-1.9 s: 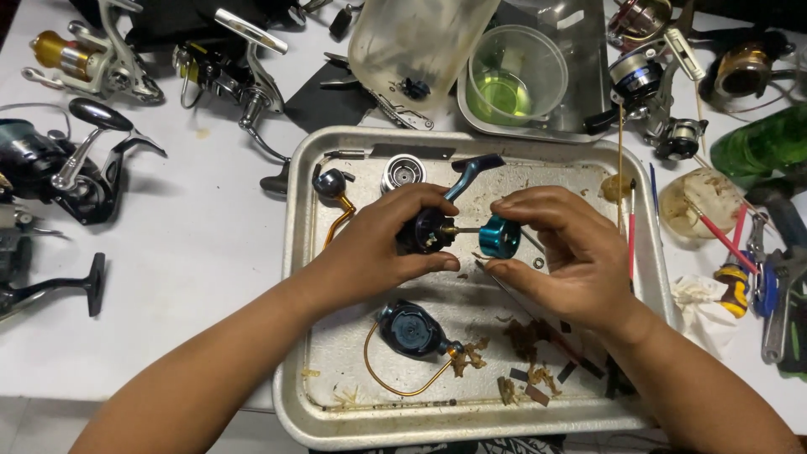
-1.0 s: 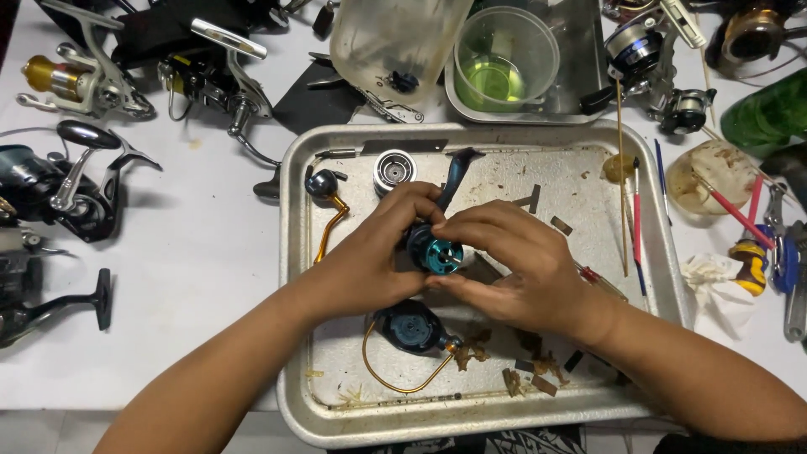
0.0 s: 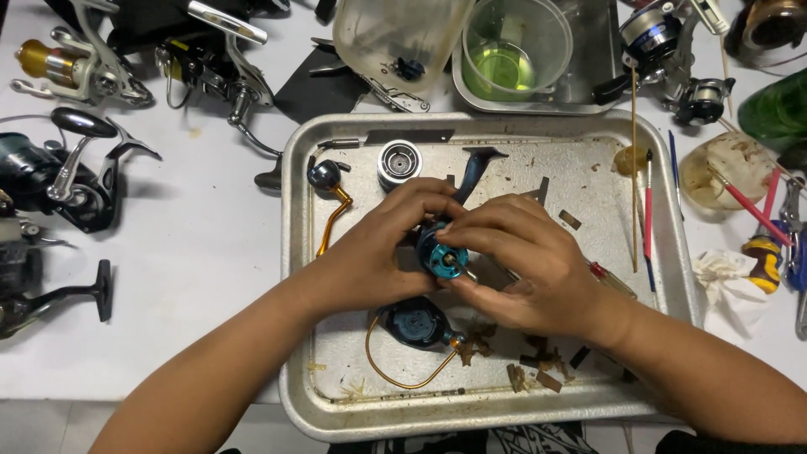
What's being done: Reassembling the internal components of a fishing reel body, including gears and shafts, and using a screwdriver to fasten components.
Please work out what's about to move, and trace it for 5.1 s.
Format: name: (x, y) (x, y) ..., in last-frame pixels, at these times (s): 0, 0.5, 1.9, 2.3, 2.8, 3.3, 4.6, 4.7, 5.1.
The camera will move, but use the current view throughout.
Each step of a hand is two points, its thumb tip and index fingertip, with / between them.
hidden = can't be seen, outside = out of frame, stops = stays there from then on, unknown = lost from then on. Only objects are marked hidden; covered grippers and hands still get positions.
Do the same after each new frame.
dark blue fishing reel body: (432, 235) (434, 234) (432, 231) (433, 234) (445, 237) (445, 246) (447, 250) stops
teal cylindrical reel cap: (445, 259) (458, 235) (463, 228) (460, 233) (458, 255) (452, 266) stops
left hand: (445, 281)/(463, 215) (456, 280)/(464, 207) (454, 266)/(455, 202) (453, 270)/(456, 207) (450, 285)/(466, 195) (451, 295)/(473, 198) (451, 299)/(468, 192) stops
right hand: (443, 273)/(437, 235) (463, 259)/(458, 206) (473, 253)/(465, 200) (474, 250)/(456, 204) (466, 273)/(452, 232) (458, 282)/(443, 248) (464, 289)/(452, 233) (464, 290)/(452, 236) (463, 292)/(451, 246)

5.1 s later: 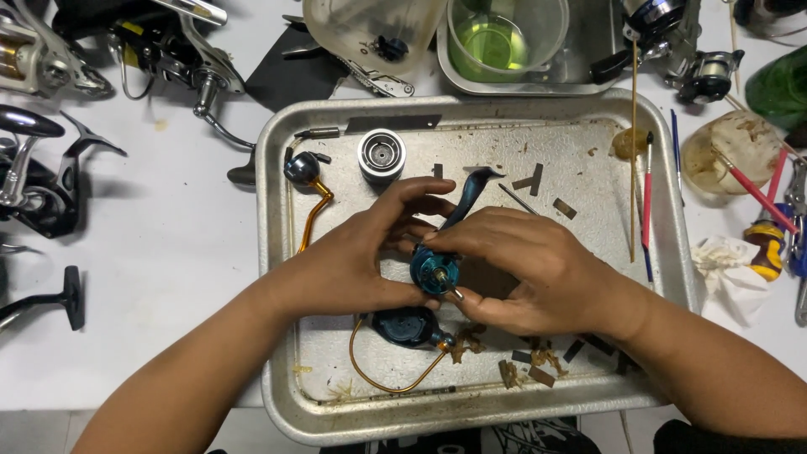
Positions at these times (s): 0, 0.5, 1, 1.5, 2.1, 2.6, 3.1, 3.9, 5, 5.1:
dark blue fishing reel body: (429, 252) (429, 257) (429, 261) (427, 260) (430, 263) (431, 255) (432, 245) (425, 234) (285, 87) (287, 83)
teal cylindrical reel cap: (436, 272) (439, 277) (440, 281) (438, 280) (440, 284) (439, 276) (440, 266) (438, 254) (295, 112) (295, 109)
left hand: (435, 306)/(452, 188) (435, 309)/(454, 188) (431, 309)/(455, 189) (432, 311)/(456, 188) (426, 308)/(459, 194) (433, 303)/(447, 215) (437, 293)/(452, 213) (432, 279)/(441, 232) (303, 130)/(276, 97) (304, 129)/(277, 98)
right hand: (448, 294)/(433, 246) (447, 296)/(428, 252) (447, 299)/(430, 258) (444, 299)/(431, 256) (449, 295)/(429, 261) (451, 290)/(434, 253) (445, 282)/(431, 240) (460, 267)/(441, 221) (390, 48)/(397, 45) (393, 42)/(401, 39)

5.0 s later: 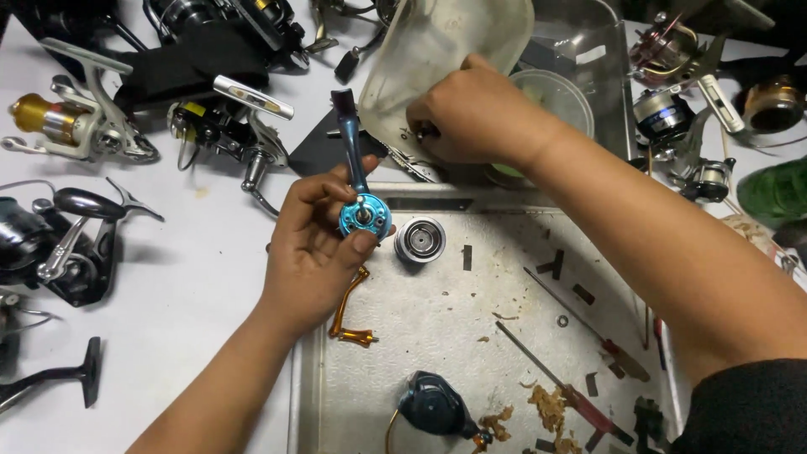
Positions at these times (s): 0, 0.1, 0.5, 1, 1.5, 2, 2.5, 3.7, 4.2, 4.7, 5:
dark blue fishing reel body: (358, 195) (358, 191) (368, 196) (369, 203) (376, 220) (393, 246) (391, 250) (374, 224) (378, 225) (380, 228) (384, 239)
teal cylindrical reel cap: (364, 218) (363, 214) (373, 218) (376, 225) (387, 241) (409, 261) (411, 262) (390, 232) (392, 238) (395, 243) (402, 253)
left hand: (370, 235)/(348, 203) (370, 233)/(347, 204) (380, 240)/(356, 208) (384, 243)/(365, 213) (397, 264)/(380, 226) (417, 289)/(408, 237) (422, 286)/(419, 237) (401, 256)/(398, 211) (402, 263)/(399, 212) (403, 270)/(403, 219) (408, 279)/(411, 227)
right hand: (429, 136)/(434, 134) (431, 131)/(438, 128) (438, 134)/(444, 126) (408, 127)/(420, 127) (423, 144)/(424, 137) (440, 272)/(439, 271) (435, 275)/(439, 275) (440, 140)/(441, 133) (414, 128)/(428, 130) (425, 118)/(431, 118) (449, 125)/(451, 122)

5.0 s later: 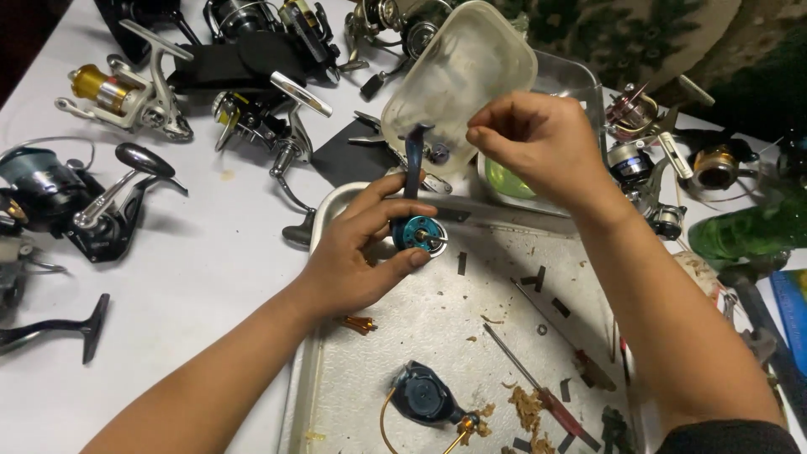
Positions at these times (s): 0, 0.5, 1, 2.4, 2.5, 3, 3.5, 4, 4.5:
dark blue fishing reel body: (407, 221) (410, 225) (412, 219) (412, 236) (412, 235) (410, 233) (400, 205) (394, 197) (395, 196)
teal cylindrical reel cap: (421, 235) (425, 237) (419, 234) (428, 248) (426, 247) (426, 244) (407, 220) (400, 214) (402, 213)
left hand: (425, 257)/(430, 214) (426, 261)/(432, 217) (426, 250)/(431, 211) (429, 271)/(435, 225) (429, 271)/(435, 224) (427, 267)/(434, 222) (413, 238)/(419, 199) (409, 229)/(412, 193) (410, 227)/(413, 192)
right hand: (468, 136)/(470, 134) (467, 206)/(456, 201) (493, 262)/(492, 251) (441, 239)/(434, 230) (439, 239)/(432, 230) (431, 237)/(432, 227) (472, 139)/(465, 131) (434, 155)/(441, 150) (442, 158)/(442, 160)

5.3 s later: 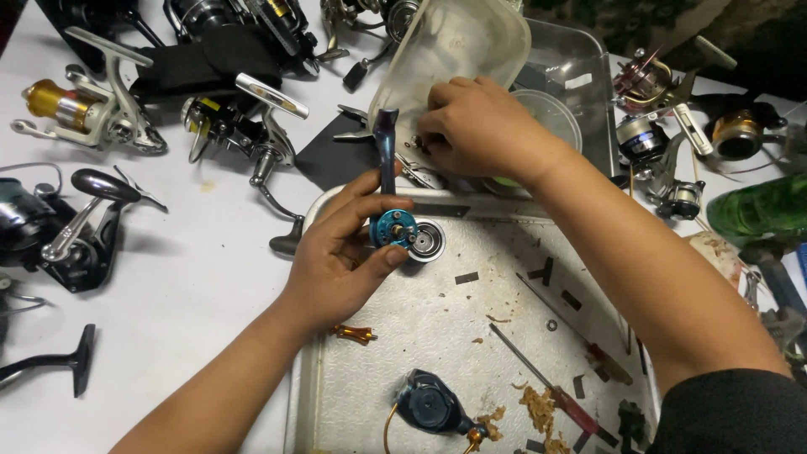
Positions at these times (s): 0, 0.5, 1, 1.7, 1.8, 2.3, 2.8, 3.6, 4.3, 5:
dark blue fishing reel body: (386, 212) (379, 198) (379, 198) (378, 190) (377, 191) (394, 225) (393, 241) (392, 244) (401, 246) (407, 232)
teal cylindrical reel cap: (396, 230) (385, 219) (383, 218) (376, 205) (377, 206) (408, 233) (413, 247) (410, 250) (415, 253) (416, 245)
left hand: (404, 249)/(406, 205) (394, 237)/(396, 193) (388, 240)/(392, 193) (386, 227)/(390, 180) (394, 231)/(392, 182) (421, 264)/(419, 209) (423, 274)/(424, 219) (425, 276)/(426, 224) (433, 275)/(428, 223) (430, 268)/(423, 218)
right hand: (429, 150)/(430, 137) (494, 88)/(497, 94) (516, 141)/(511, 125) (518, 186)/(523, 176) (523, 187)/(527, 176) (513, 254)/(530, 242) (414, 268)/(418, 261) (414, 269)/(415, 263) (407, 248)/(440, 264) (621, 353)/(628, 349)

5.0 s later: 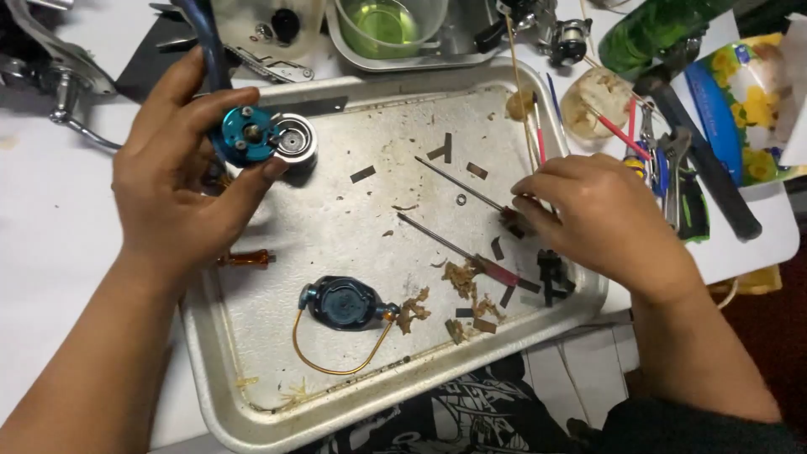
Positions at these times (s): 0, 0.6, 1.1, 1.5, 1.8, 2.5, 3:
dark blue fishing reel body: (231, 119) (315, 138) (293, 144) (317, 162) stops
teal cylindrical reel cap: (250, 134) (336, 149) (317, 152) (342, 172) stops
screwdriver with clear handle and red collar: (489, 203) (517, 184) (541, 150) (576, 102) (557, 121) (542, 129) (539, 156)
left hand: (278, 157)/(244, 97) (355, 174)/(333, 106) (338, 186)/(319, 119) (352, 202)/(342, 141) stops
right hand: (515, 202)/(521, 197) (545, 199)/(550, 187) unknown

